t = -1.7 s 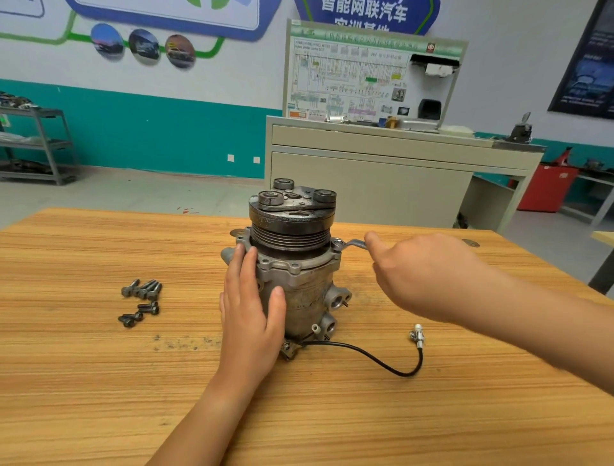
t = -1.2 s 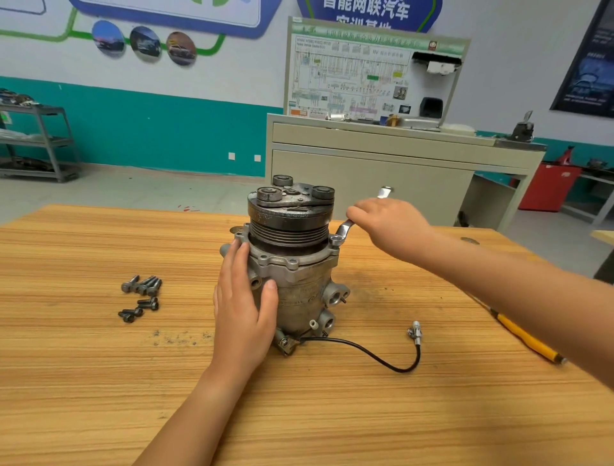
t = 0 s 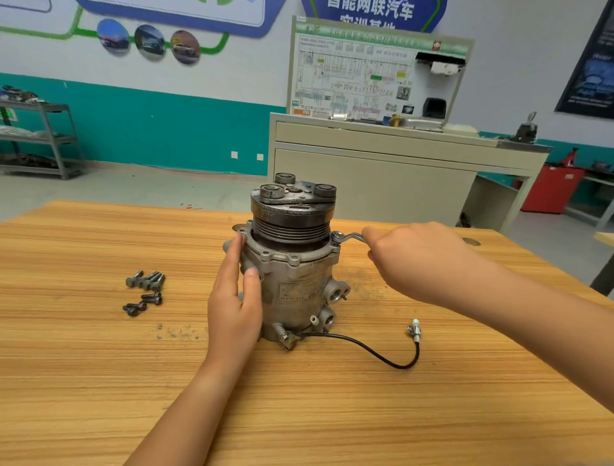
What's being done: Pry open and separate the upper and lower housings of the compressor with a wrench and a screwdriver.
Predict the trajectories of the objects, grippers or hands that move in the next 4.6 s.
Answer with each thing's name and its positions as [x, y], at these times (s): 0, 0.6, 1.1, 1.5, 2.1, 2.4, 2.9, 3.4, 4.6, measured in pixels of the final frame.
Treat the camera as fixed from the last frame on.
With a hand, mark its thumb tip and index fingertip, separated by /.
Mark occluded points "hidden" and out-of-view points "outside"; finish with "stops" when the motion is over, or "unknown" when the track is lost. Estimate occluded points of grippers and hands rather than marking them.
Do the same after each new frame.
silver offset box-end wrench: [398, 248] [399, 246] [405, 250] [392, 252] [375, 211] [377, 203] [398, 253] [406, 250] [397, 256]
left hand: [252, 267]/[239, 231] [240, 260]/[260, 244] [265, 264]/[237, 232] [264, 265]/[238, 233] [263, 264]/[241, 232] [263, 266]/[240, 233] [266, 269]/[243, 235] [267, 268]/[244, 235] [268, 275]/[244, 237]
right hand: [379, 243]/[368, 231] [375, 241]/[397, 254] [387, 248]/[372, 228] [394, 251]/[360, 216] [379, 213]/[356, 207] [369, 203]/[361, 199] [384, 245]/[367, 226] [386, 245]/[371, 239] [390, 258]/[377, 229]

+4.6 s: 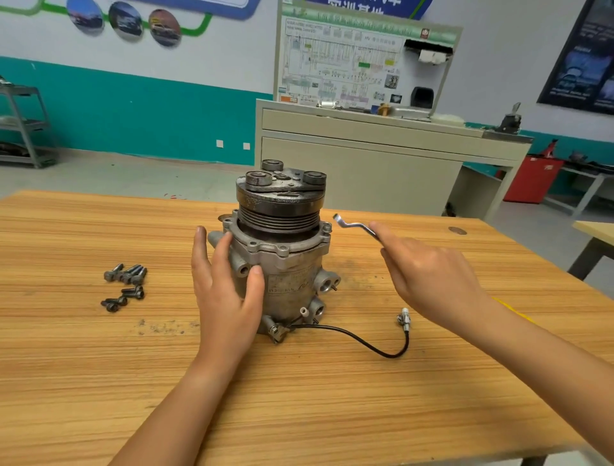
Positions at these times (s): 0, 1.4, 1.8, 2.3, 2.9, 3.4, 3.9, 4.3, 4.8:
silver offset box-end wrench: [389, 245] [387, 222] [391, 216] [322, 194] [392, 243] [389, 244] [394, 224] [347, 201] [377, 212]
right hand: [381, 248]/[368, 217] [368, 231]/[371, 219] [385, 218]/[369, 214] [324, 207]/[313, 192] [387, 237]/[367, 210] [371, 244]/[343, 202] [371, 225]/[359, 209] [355, 202]/[339, 201] [366, 221]/[361, 192]

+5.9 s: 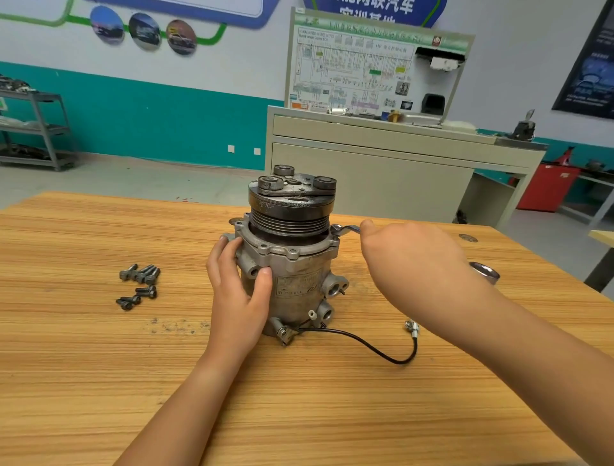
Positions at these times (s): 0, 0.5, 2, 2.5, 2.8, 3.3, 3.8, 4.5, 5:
silver offset box-end wrench: [403, 247] [395, 226] [409, 247] [381, 251] [394, 245] [394, 181] [379, 312] [408, 259] [410, 263]
right hand: [393, 244]/[365, 212] [387, 225]/[352, 203] [390, 240]/[365, 217] [366, 258]/[348, 249] [376, 249]/[361, 243] [381, 188]/[353, 183] [347, 316]/[356, 314] [376, 235]/[372, 243] [381, 234]/[358, 218]

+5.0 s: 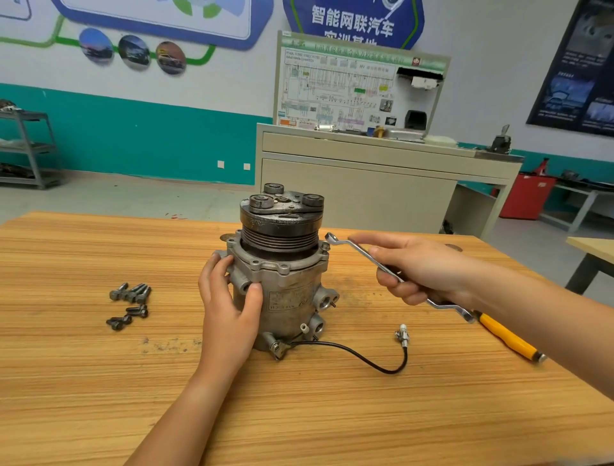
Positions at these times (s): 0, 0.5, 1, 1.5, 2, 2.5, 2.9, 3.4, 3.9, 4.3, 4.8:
silver offset box-end wrench: [395, 275] [383, 261] [388, 254] [384, 252] [373, 257] [381, 251] [388, 234] [338, 235] [392, 260] [428, 286] [395, 303]
right hand: [367, 247]/[345, 233] [345, 262]/[353, 260] [362, 249]/[355, 246] [362, 253]/[360, 243] [365, 257]/[334, 227] [371, 252]/[337, 234] [381, 240]/[347, 218] [334, 233]/[328, 227] [366, 250]/[350, 228] [424, 266]/[420, 291] [390, 308]/[373, 314]

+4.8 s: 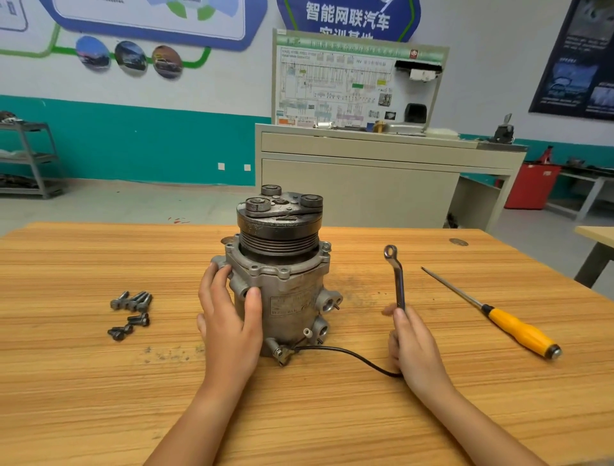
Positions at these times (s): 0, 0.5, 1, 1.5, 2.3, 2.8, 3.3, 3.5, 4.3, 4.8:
silver offset box-end wrench: [400, 303] [390, 272] [399, 259] [399, 248] [359, 207] [396, 263] [384, 259] [392, 247] [385, 187] [388, 259]
left hand: [253, 289]/[228, 260] [252, 289]/[228, 259] [254, 288]/[229, 259] [267, 267]/[222, 238] [261, 280]/[229, 250] [271, 294]/[239, 255] stops
right hand: [395, 309]/[378, 315] [375, 263]/[357, 234] [398, 261]/[362, 220] [387, 249]/[348, 218] [347, 206]/[345, 190] [382, 256]/[352, 219] [365, 258]/[342, 212] [381, 243]/[342, 216] [369, 189]/[367, 175] [394, 259]/[356, 219]

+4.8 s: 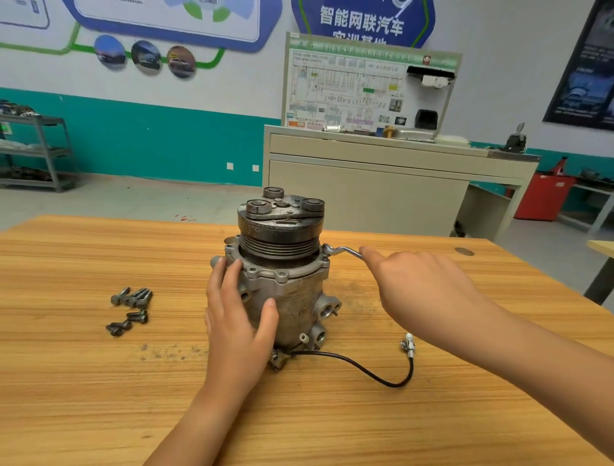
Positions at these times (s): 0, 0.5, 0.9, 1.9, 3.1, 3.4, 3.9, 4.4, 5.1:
silver offset box-end wrench: [389, 267] [390, 271] [388, 272] [390, 233] [392, 268] [403, 257] [401, 257] [333, 223] [387, 266]
left hand: [271, 299]/[239, 256] [272, 299]/[240, 255] [272, 299]/[240, 254] [278, 292]/[244, 252] [295, 277]/[233, 230] [298, 266]/[226, 219] [294, 270]/[226, 220] [292, 268]/[232, 220] [291, 265]/[234, 214]
right hand: [395, 268]/[358, 225] [393, 272]/[353, 233] [385, 267]/[346, 231] [394, 241]/[357, 225] [380, 260]/[347, 214] [354, 262]/[373, 260] [350, 262]/[371, 259] [344, 227]/[330, 221] [367, 260]/[355, 247]

